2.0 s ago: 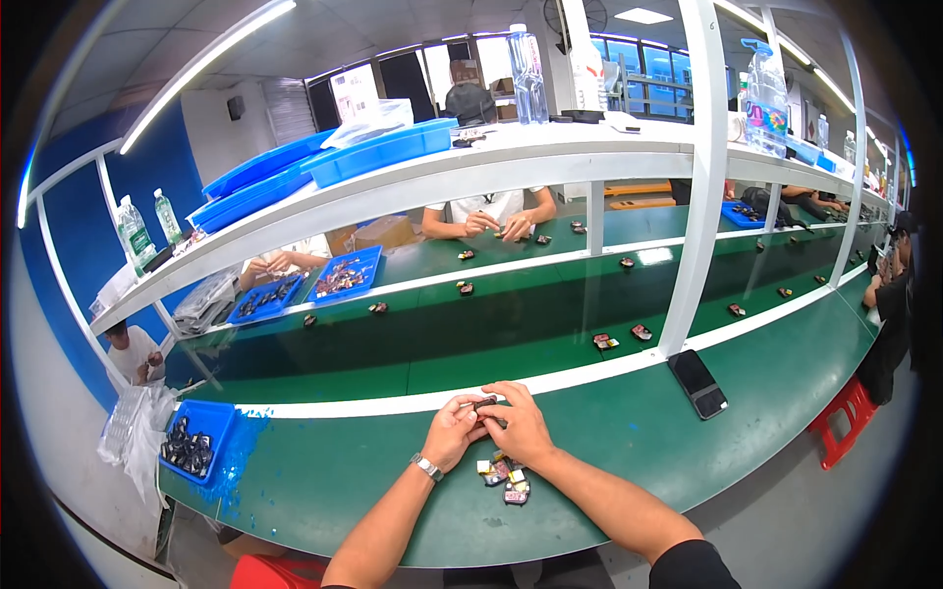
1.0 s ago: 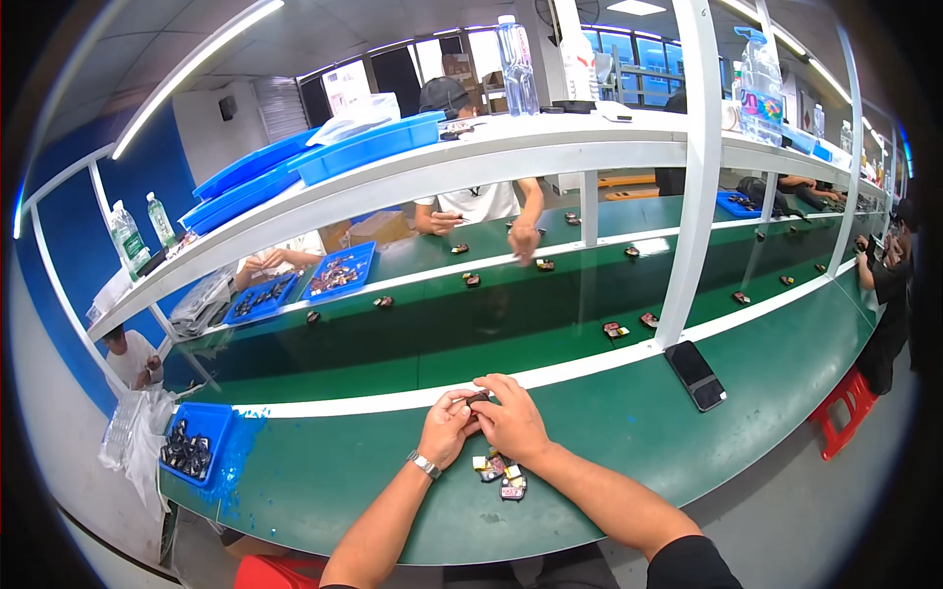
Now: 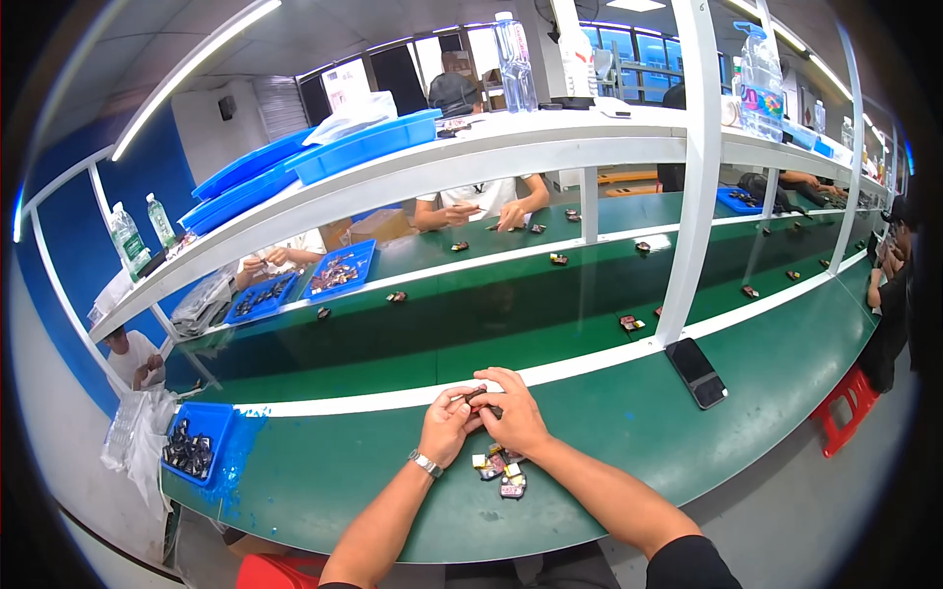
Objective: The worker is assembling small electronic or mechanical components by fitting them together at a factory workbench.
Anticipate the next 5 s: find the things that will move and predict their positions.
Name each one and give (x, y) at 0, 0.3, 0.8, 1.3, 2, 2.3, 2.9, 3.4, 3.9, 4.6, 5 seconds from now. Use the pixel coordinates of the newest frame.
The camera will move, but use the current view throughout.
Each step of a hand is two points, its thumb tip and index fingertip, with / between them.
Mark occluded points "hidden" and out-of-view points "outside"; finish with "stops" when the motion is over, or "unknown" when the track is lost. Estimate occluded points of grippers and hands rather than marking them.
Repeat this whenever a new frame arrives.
small black module with pink circuit board: (476, 398) (475, 398) (471, 400) (471, 405) (476, 406) (474, 408) (476, 402) (467, 402) (463, 411) (469, 404) (464, 411)

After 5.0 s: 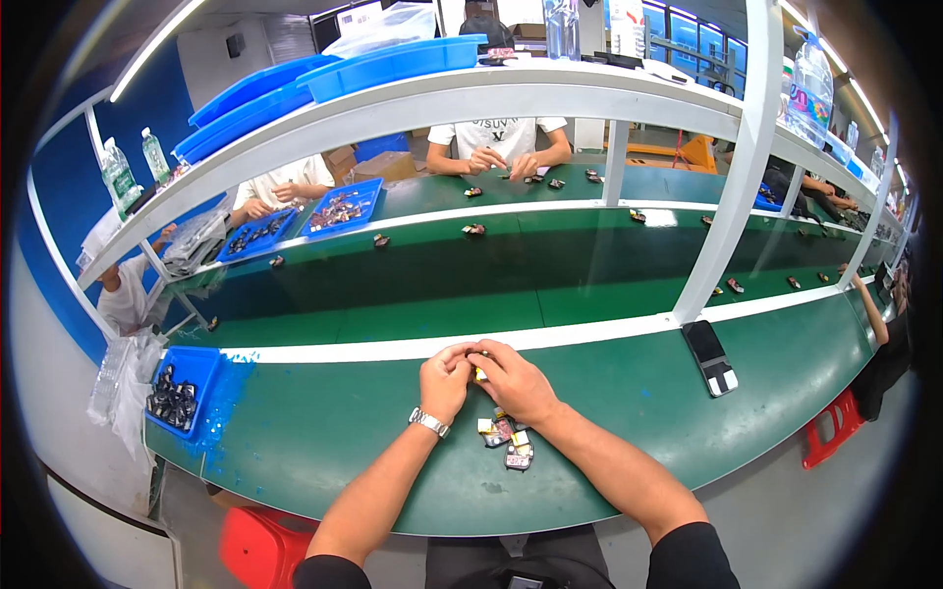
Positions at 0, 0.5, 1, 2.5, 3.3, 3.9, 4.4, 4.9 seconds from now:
small black module with pink circuit board: (477, 370) (540, 290) (645, 293) stops
small black module with pink circuit board: (513, 421) (513, 421) (517, 414) (503, 379) (508, 379) (505, 372) stops
left hand: (468, 360)/(475, 347) (475, 359)/(478, 345) (487, 365)/(494, 357) (496, 379)/(505, 359) (495, 377)/(497, 366) (496, 372)/(500, 357) stops
right hand: (483, 382)/(476, 358) (550, 296)/(559, 277) (536, 409)/(542, 405) (512, 388)/(511, 382) (507, 378)/(507, 374) stops

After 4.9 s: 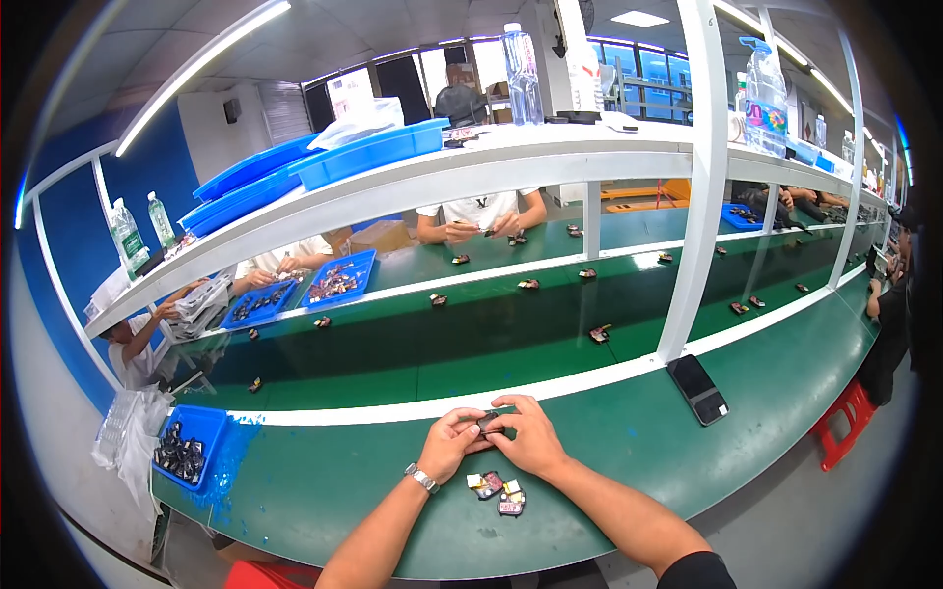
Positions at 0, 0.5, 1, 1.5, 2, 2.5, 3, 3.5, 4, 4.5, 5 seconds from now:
small black module with pink circuit board: (488, 424) (483, 428) (489, 430) (489, 425) (487, 422) (493, 418) (484, 415) (479, 425) (476, 424) (470, 418) (509, 354)
right hand: (492, 434)/(491, 427) (491, 434)/(488, 427) (494, 431)/(491, 425) (491, 434)/(486, 426) (489, 435)/(484, 427) (487, 437)/(484, 426) (488, 432)/(482, 420) (492, 428)/(489, 419) (490, 425)/(488, 417) (477, 430)/(476, 413) (521, 363)/(524, 345)

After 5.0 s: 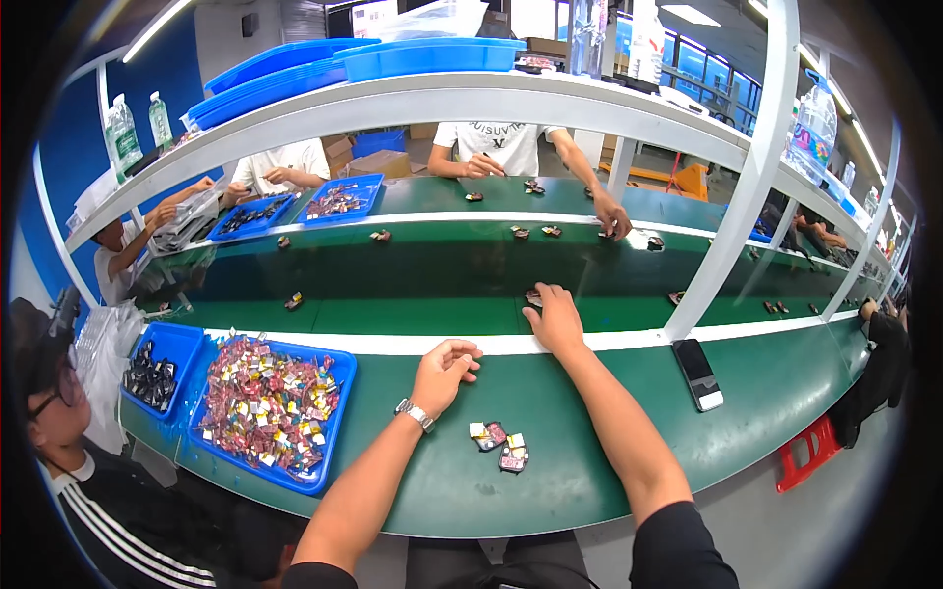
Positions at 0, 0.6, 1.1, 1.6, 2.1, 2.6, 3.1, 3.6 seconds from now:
small black module with pink circuit board: (533, 299) (637, 298) stops
small black module with pink circuit board: (489, 434) (486, 440) (501, 388) (501, 373) stops
left hand: (468, 357)/(475, 349) (481, 369)/(485, 366) (491, 376)/(499, 372) (486, 370)/(489, 355) (487, 373)/(491, 359) (490, 387)/(494, 363) (486, 378)/(493, 362) (484, 374)/(489, 361)
right hand: (530, 311)/(537, 294) (486, 430)/(496, 412) (507, 389)/(517, 369) (503, 379)/(504, 365) (506, 383)/(499, 374) (501, 382)/(501, 377) stops

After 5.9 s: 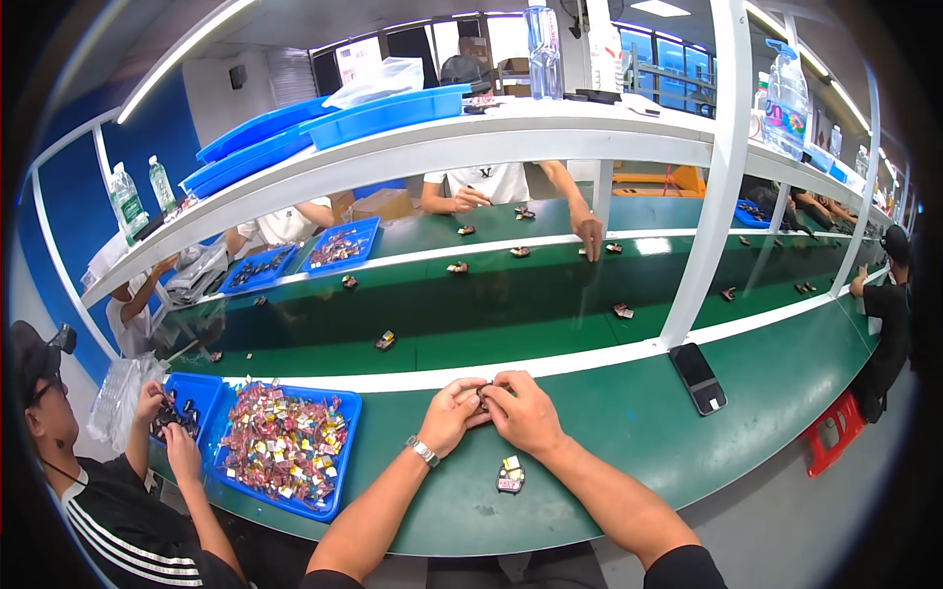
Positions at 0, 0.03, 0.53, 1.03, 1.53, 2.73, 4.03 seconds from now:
small black module with pink circuit board: (485, 399) (484, 400) (494, 401) (501, 398) (506, 392) (556, 328) (556, 328)
small black module with pink circuit board: (510, 477) (510, 477) (510, 477) (510, 477) (510, 477) (504, 440) (490, 402)
right hand: (492, 403)/(488, 395) (492, 404)/(488, 395) (496, 404)/(489, 394) (495, 397)/(493, 392) (485, 403)/(485, 383) (512, 442)/(506, 434) (499, 415)/(500, 404)

